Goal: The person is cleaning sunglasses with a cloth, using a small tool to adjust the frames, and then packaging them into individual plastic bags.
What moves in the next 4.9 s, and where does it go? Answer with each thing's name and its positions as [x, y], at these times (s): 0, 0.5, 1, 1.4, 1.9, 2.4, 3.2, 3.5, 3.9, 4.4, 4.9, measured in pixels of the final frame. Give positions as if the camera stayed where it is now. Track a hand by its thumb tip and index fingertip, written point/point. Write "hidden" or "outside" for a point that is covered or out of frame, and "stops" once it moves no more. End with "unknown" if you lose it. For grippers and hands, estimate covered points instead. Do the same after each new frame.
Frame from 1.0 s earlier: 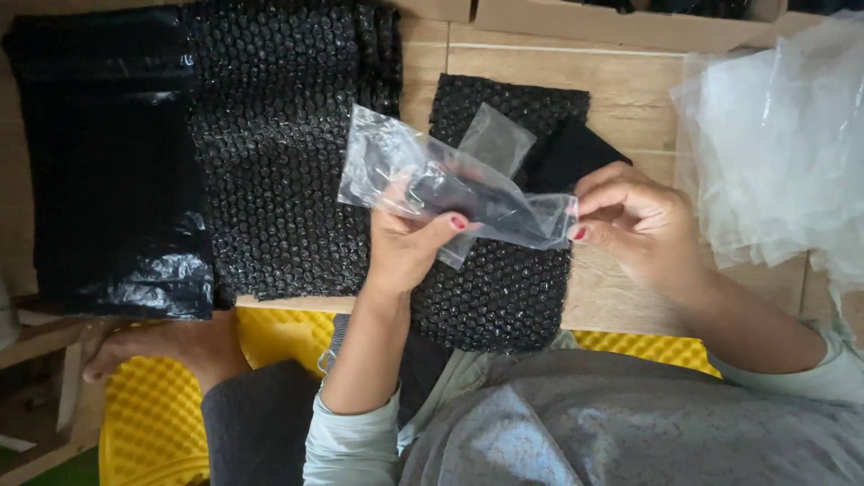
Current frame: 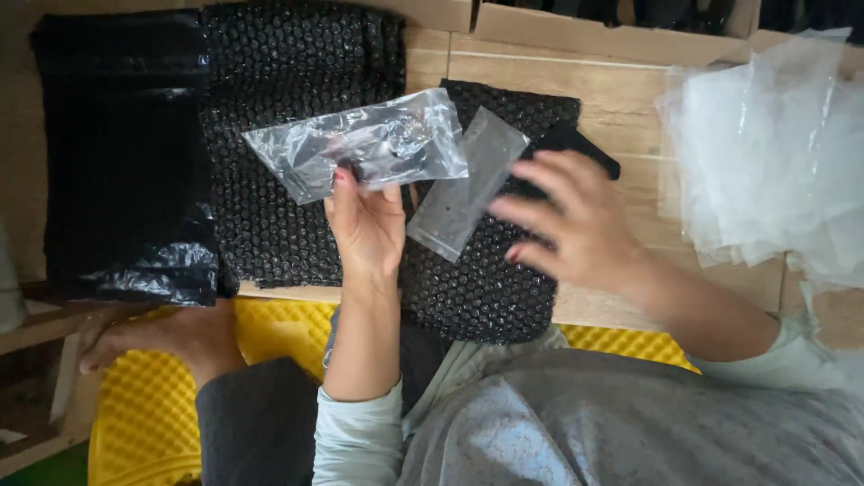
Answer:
sunglasses in clear plastic bag: [362, 146] [388, 148] [404, 157] [438, 152] [514, 218] [511, 261] [501, 261] [530, 162] [534, 157] [519, 179] [518, 238]
small empty clear plastic bag: [467, 182] [522, 168] hidden hidden hidden hidden hidden hidden hidden hidden hidden
black cleaning cloth: [567, 149] [567, 149] [561, 152] [720, 99] [710, 96] stops
black bubble wrap sheet: [491, 216] [491, 216] [491, 216] [491, 216] [491, 216] [491, 216] [491, 216] [491, 216] [510, 229] [522, 204] [517, 213]
left hand: [336, 167]/[333, 142] [376, 166]/[367, 133] [391, 170]/[385, 133] [429, 165]/[419, 132] [444, 248]/[449, 222] [413, 270]/[445, 244] [396, 280]/[423, 240] [444, 355]/[426, 334] [502, 357]/[509, 336] [537, 307]/[542, 294] [492, 346]/[491, 336]
right hand: [506, 247]/[490, 198] [541, 229]/[526, 200] [577, 169]/[582, 137] [656, 136]/[663, 95] [596, 156]/[581, 161] [580, 186]/[565, 196] [554, 224]/[544, 213] [598, 154]/[604, 149] [610, 150]/[617, 146] [593, 164]/[592, 152] [565, 216]/[548, 186]

